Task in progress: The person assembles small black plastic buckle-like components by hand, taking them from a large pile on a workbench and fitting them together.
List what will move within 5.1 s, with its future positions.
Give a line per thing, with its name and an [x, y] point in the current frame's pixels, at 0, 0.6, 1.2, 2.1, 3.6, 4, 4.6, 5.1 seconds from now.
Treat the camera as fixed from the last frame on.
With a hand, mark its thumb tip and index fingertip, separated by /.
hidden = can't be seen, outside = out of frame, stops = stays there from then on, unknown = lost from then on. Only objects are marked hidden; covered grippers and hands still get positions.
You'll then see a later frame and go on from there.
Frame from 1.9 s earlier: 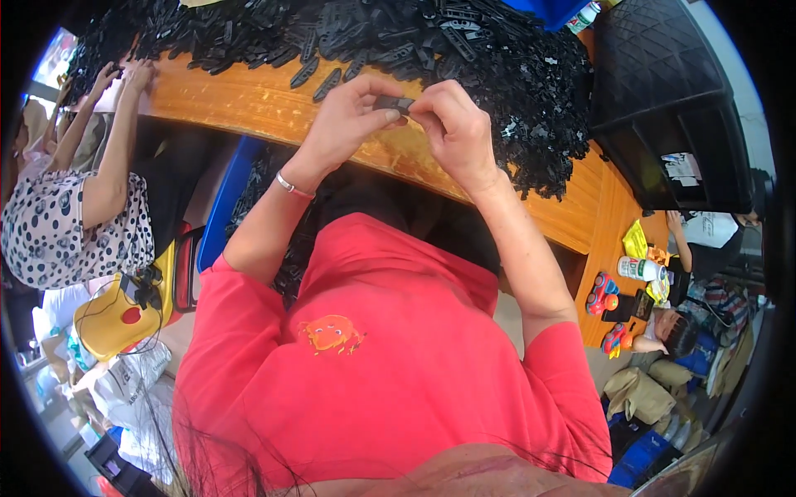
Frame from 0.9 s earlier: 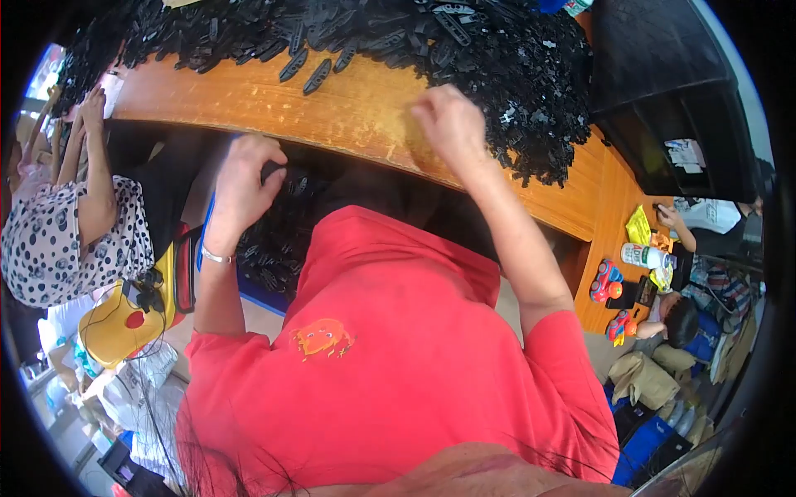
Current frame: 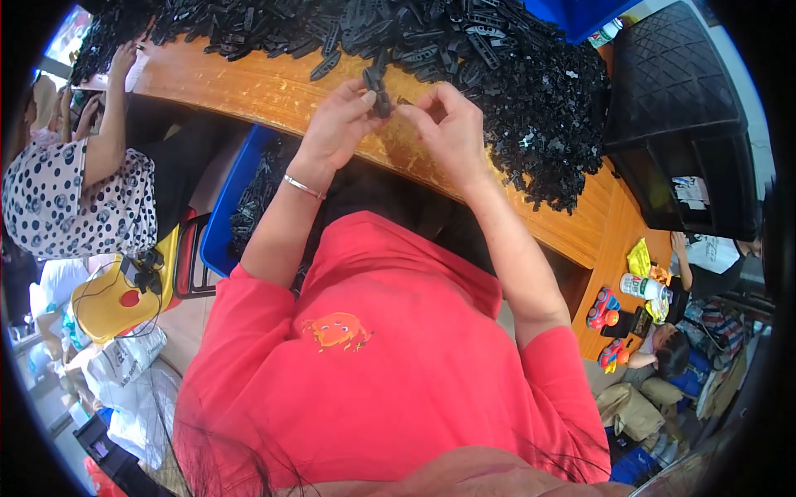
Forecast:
black plastic buckle: [377, 94] [396, 102] [397, 120] [400, 115] hidden hidden hidden hidden
black plastic buckle: [325, 66] [325, 66] [325, 66] [325, 66] [379, 106] [377, 108] [378, 109] [393, 117]
left hand: [368, 96]/[374, 84] [381, 91]/[397, 85] [396, 101]/[408, 107] [403, 126]/[404, 106] [369, 106]/[372, 98] [368, 115]/[366, 99] [371, 120]/[367, 105] [380, 107]/[394, 89]
right hand: [403, 110]/[419, 109] [412, 118]/[416, 112] [422, 123]/[420, 117] [412, 129]/[419, 124] [441, 130]/[447, 122] [395, 113]/[407, 106] [395, 117]/[402, 110] [418, 116]/[424, 114]

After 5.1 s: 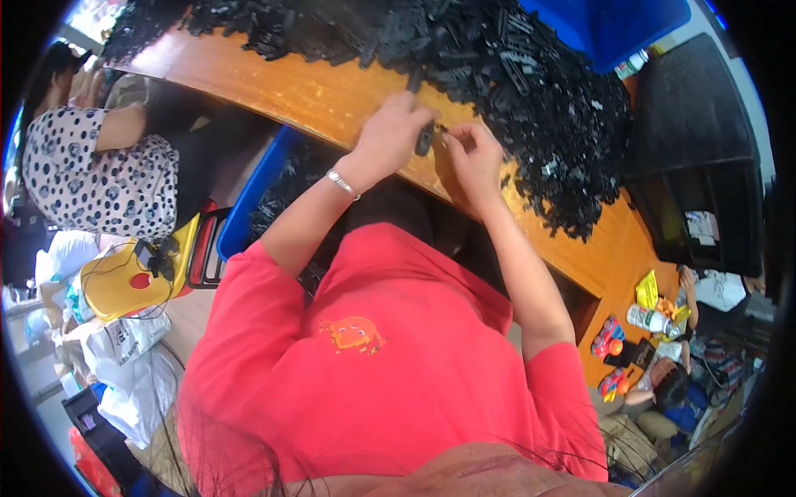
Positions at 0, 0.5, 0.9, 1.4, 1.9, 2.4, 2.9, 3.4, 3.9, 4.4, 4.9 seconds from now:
black plastic buckle: [425, 137] [427, 135] [431, 138] [439, 147] [380, 146] hidden hidden hidden hidden hidden hidden
black plastic buckle: [414, 80] [414, 80] [414, 80] [414, 80] [414, 80] [411, 80] [431, 123] [432, 129] [437, 128] [443, 128] [444, 138]
left hand: [413, 125]/[427, 108] [420, 142]/[426, 128] [420, 141]/[424, 126] [429, 137]/[421, 129] [366, 138]/[361, 134] [411, 88]/[408, 68] [413, 117]/[416, 108] [427, 135]/[431, 120] [430, 147]/[427, 128] [435, 132]/[442, 117] [440, 134]/[436, 124]
right hand: [448, 137]/[454, 135] [438, 138]/[445, 136] [439, 141]/[444, 137] [437, 143]/[447, 143] [430, 157]/[438, 156] [483, 161]/[485, 151] [443, 134]/[455, 123] [450, 139]/[455, 133] [459, 134]/[463, 129] [454, 135]/[459, 131] [453, 138]/[457, 133]

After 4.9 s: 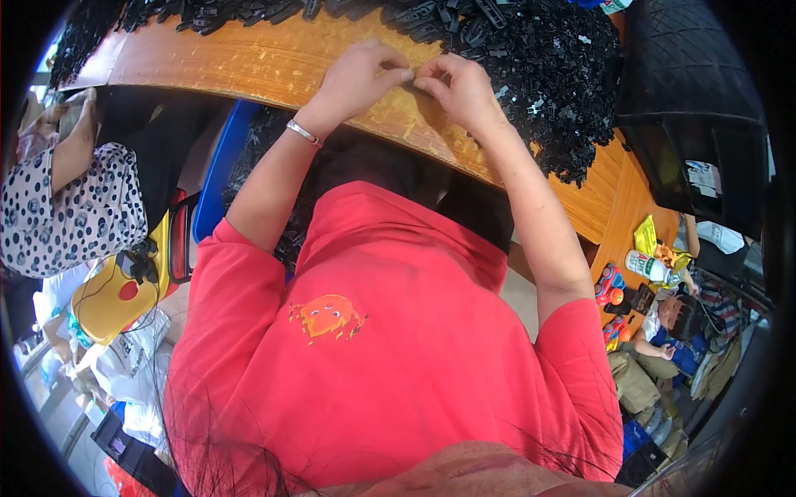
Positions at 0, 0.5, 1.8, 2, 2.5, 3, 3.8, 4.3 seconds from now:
black plastic buckle: hidden hidden [409, 68] [401, 71] [408, 81] [413, 81] [405, 83] [418, 94]
right hand: [420, 80]/[424, 74] [414, 91]/[428, 91] [442, 82]/[444, 75] [435, 84]/[431, 77] [424, 85]/[437, 77] [435, 94]/[441, 86] [423, 91]/[425, 85] [419, 90]/[437, 91]

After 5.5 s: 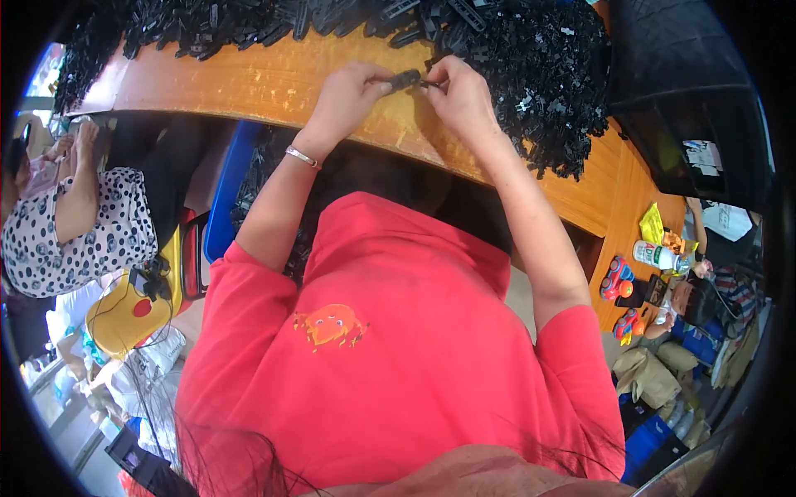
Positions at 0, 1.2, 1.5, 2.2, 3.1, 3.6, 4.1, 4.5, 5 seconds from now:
black plastic buckle: [402, 81] [392, 88] [394, 89] [396, 88] [393, 99] [405, 105] hidden hidden hidden
black plastic buckle: [405, 36] [405, 36] [405, 36] [405, 36] [405, 36] [405, 36] [405, 36] [413, 34] [407, 87]
left hand: [384, 87]/[387, 72] [388, 95]/[388, 81] [388, 95]/[387, 81] [393, 111]/[388, 92] [389, 104]/[390, 88] [395, 94]/[387, 91] [357, 88]/[353, 75] [416, 41]/[406, 35] [394, 99]/[400, 79]
right hand: [422, 89]/[434, 80] [412, 96]/[416, 88] [415, 96]/[417, 89] [424, 93]/[429, 88] [414, 101]/[414, 96] [406, 104]/[422, 101] [434, 77]/[440, 72] [437, 82]/[434, 78] [447, 105]/[444, 93]

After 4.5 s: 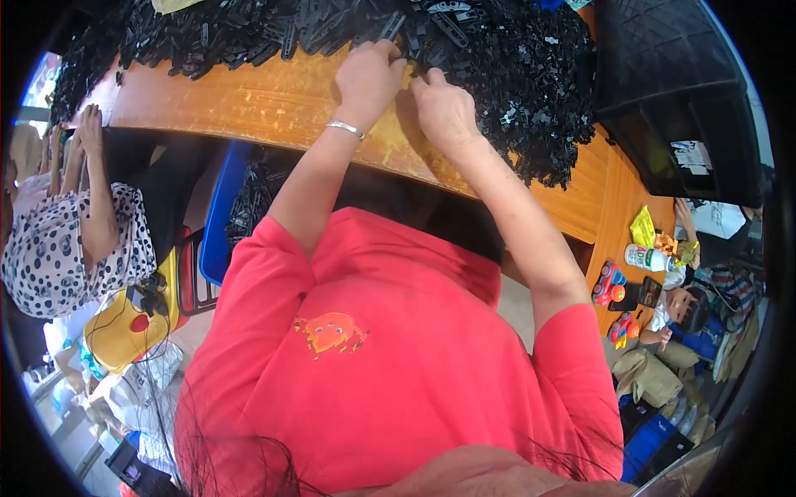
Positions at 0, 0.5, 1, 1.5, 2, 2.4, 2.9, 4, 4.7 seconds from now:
black plastic buckle: [398, 52] [393, 105] [391, 109] [390, 106] [394, 116] [385, 107] [396, 117] hidden hidden
left hand: [402, 58]/[392, 53] [382, 117]/[387, 97] [381, 115]/[379, 103] [379, 116]/[375, 101] [380, 114]/[386, 95] [384, 115]/[384, 99] [385, 102]/[379, 97] [418, 68]/[403, 59] [388, 117]/[373, 113]
right hand: [423, 98]/[420, 95] [433, 121]/[430, 109] [409, 112]/[420, 103] [409, 115]/[415, 106] [404, 115]/[410, 108] [401, 111]/[402, 105] [397, 112]/[413, 109] [429, 141]/[432, 131] [414, 125]/[416, 117]

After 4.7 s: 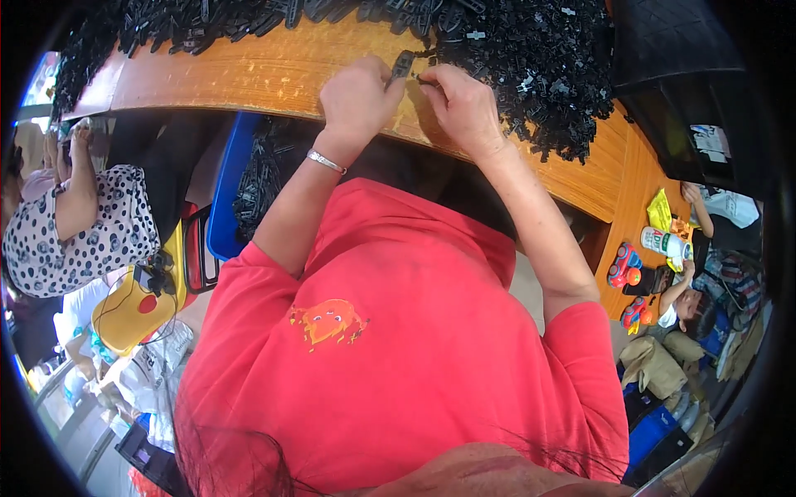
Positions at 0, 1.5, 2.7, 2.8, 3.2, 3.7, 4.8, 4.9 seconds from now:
black plastic buckle: [400, 68] [398, 90] hidden hidden hidden hidden hidden hidden
black plastic buckle: hidden hidden hidden hidden [395, 29] [395, 72] [399, 87] [403, 88]
left hand: [398, 81]/[381, 78] [382, 79]/[378, 70] [414, 21]/[411, 5] [409, 21]/[408, 7] [386, 38]/[388, 18] [384, 82]/[384, 61] [386, 82]/[384, 71] [388, 80]/[380, 73]
right hand: [424, 88]/[427, 80] [399, 85]/[409, 79] [440, 100]/[445, 93] [439, 99]/[445, 91] [428, 100]/[438, 91] [418, 77]/[425, 71] [405, 84]/[410, 78] [409, 80]/[418, 76]

